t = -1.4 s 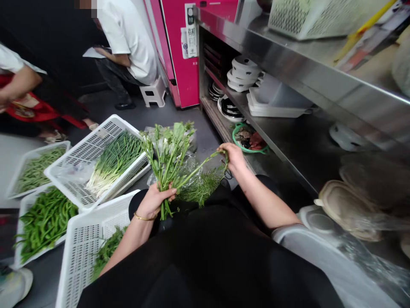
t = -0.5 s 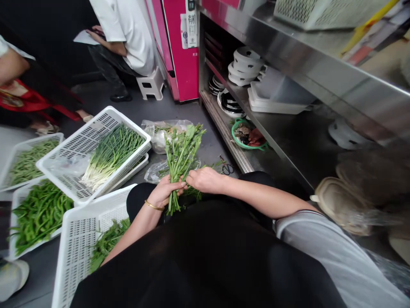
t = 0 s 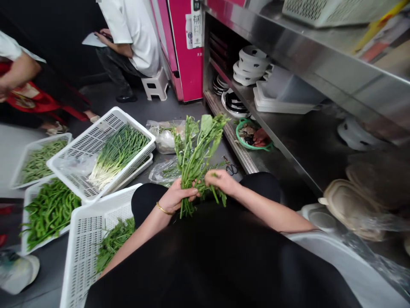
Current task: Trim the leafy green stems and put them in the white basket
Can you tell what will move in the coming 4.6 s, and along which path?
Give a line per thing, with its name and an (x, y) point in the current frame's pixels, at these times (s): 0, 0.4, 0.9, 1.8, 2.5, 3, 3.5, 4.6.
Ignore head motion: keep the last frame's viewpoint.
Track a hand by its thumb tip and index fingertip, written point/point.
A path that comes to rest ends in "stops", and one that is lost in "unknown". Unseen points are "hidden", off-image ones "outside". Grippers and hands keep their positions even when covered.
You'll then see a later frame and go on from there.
bunch of leafy green stems: (191, 163) (192, 165) (175, 168) (182, 165) (180, 168) (171, 167) (164, 169) (181, 168)
handful of leafy green sprigs: (217, 190) (211, 181) (225, 177) (217, 187) (205, 176) (231, 182) (234, 179) (225, 177)
left hand: (198, 192)/(197, 185) (198, 186)/(197, 184) (183, 188)/(184, 183) (191, 190)/(190, 187) (181, 185)/(190, 185) (182, 189)/(179, 190) (176, 187)/(176, 186) (192, 182)/(189, 186)
right hand: (207, 175)/(209, 181) (212, 170)/(206, 168) (221, 176)/(226, 175) (207, 168)/(208, 175) (206, 173)/(202, 172) (214, 185)/(218, 184) (222, 162)/(225, 170) (211, 164)/(212, 168)

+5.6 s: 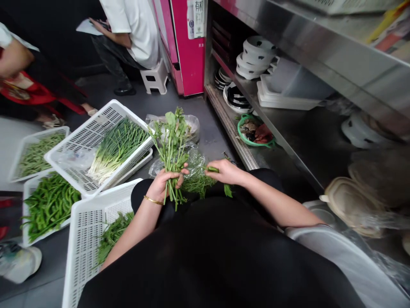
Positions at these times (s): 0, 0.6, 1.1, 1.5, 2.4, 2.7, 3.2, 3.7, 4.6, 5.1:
bunch of leafy green stems: (172, 159) (178, 171) (169, 164) (169, 163) (170, 161) (178, 164) (185, 168) (168, 164) (184, 167) (169, 171)
handful of leafy green sprigs: (221, 180) (226, 166) (232, 159) (245, 159) (237, 158) (212, 183) (215, 165) (251, 157) (229, 168) (229, 170)
left hand: (181, 174)/(187, 165) (186, 180)/(189, 180) (181, 179)/(180, 179) (179, 175)/(175, 180) (182, 176)/(178, 178) (187, 181)/(183, 182) (189, 186)/(191, 182) (179, 186)/(175, 184) (188, 177)/(192, 175) (179, 178)/(181, 181)
right hand: (205, 173)/(208, 173) (220, 161)/(211, 155) (223, 153)/(219, 146) (237, 154)/(234, 150) (224, 149)/(222, 151) (198, 179)/(200, 179) (211, 157)/(208, 157) (242, 141)/(239, 146) (218, 157)/(218, 155) (219, 162)/(219, 160)

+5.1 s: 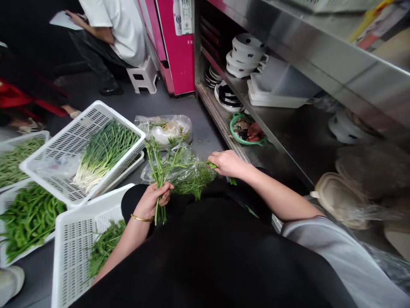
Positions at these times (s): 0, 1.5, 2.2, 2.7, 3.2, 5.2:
bunch of leafy green stems: (160, 177) (156, 180) (170, 177) (176, 173) (181, 174) (158, 188)
handful of leafy green sprigs: (223, 173) (216, 170) (204, 183) (221, 187) (218, 175) (105, 243)
left hand: (172, 185)/(174, 188) (163, 193)/(163, 201) (176, 191)/(175, 199) (186, 191)/(184, 198) (184, 183)/(190, 192) (160, 180)/(167, 174)
right hand: (213, 165)/(213, 163) (206, 167)/(202, 162) (199, 175)/(196, 175) (209, 176)/(211, 177) (212, 164)/(210, 160) (108, 184)/(125, 182)

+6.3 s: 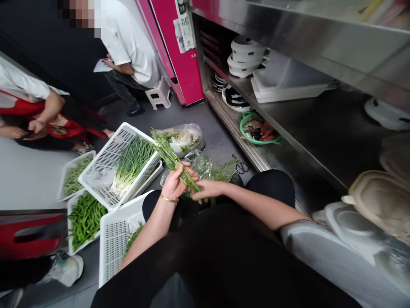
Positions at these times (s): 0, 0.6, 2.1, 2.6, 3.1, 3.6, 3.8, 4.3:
bunch of leafy green stems: (176, 164) (175, 178) (169, 174) (166, 180) (171, 182) (171, 184) (177, 183) (180, 177)
handful of leafy green sprigs: hidden hidden (225, 191) (214, 177) (209, 185) (204, 194) (202, 197) (229, 174)
left hand: (184, 165)/(188, 165) (183, 193)/(188, 199) (179, 195)/(179, 191) (177, 194)/(177, 192) (180, 197)/(180, 196) (181, 195)/(179, 197) (187, 198)/(186, 199) (190, 194)/(190, 194)
right hand: (196, 199)/(192, 197) (193, 168)/(187, 167) (213, 191)/(212, 193) (207, 181)/(206, 175) (203, 189)/(208, 187) (198, 183)/(200, 179) (195, 194)/(200, 196) (223, 154)/(223, 160)

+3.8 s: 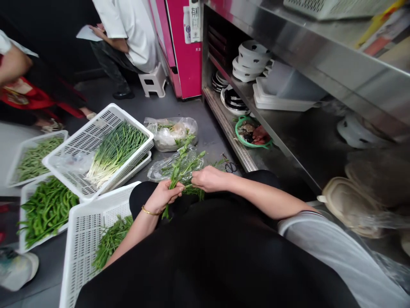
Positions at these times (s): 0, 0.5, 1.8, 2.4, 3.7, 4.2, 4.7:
bunch of leafy green stems: (176, 173) (181, 165) (184, 174) (178, 169) (174, 171) (178, 170) (184, 168)
handful of leafy green sprigs: (200, 188) (230, 167) (207, 182) (217, 159) (227, 179) (204, 188) (209, 174)
left hand: (186, 188)/(183, 189) (191, 183)/(190, 184) (190, 188)/(188, 189) (184, 189)/(186, 192) (180, 178)/(181, 178) (186, 183)/(184, 185) (193, 173)/(194, 178)
right hand: (193, 185)/(197, 187) (228, 147)/(225, 153) (203, 172)/(205, 173) (210, 158)/(211, 159) (216, 164)/(216, 169) (196, 183)/(199, 183) (207, 163)/(208, 168)

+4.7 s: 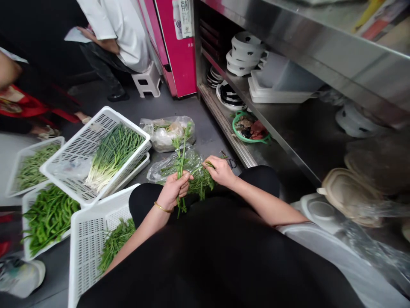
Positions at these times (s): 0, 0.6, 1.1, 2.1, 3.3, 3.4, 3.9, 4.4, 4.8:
bunch of leafy green stems: (181, 169) (179, 164) (185, 166) (174, 179) (185, 181) (188, 175) (185, 175) (175, 177) (178, 177)
handful of leafy green sprigs: (207, 174) (217, 172) (209, 172) (225, 175) (213, 174) (218, 170) (213, 185) (228, 173) (203, 182)
left hand: (190, 174)/(191, 179) (187, 169)/(195, 168) (192, 178)/(195, 175) (185, 187)/(186, 190) (190, 188)/(193, 184) (183, 186)/(186, 186) (179, 184)/(181, 179) (171, 182)/(173, 176) (174, 183)/(177, 178)
right hand: (203, 163)/(205, 168) (200, 160)/(201, 160) (191, 158)/(195, 158) (211, 160)/(211, 163) (202, 168)/(199, 165) (206, 164)/(201, 160) (199, 179)/(193, 172) (210, 162)/(208, 163) (192, 176)/(191, 174)

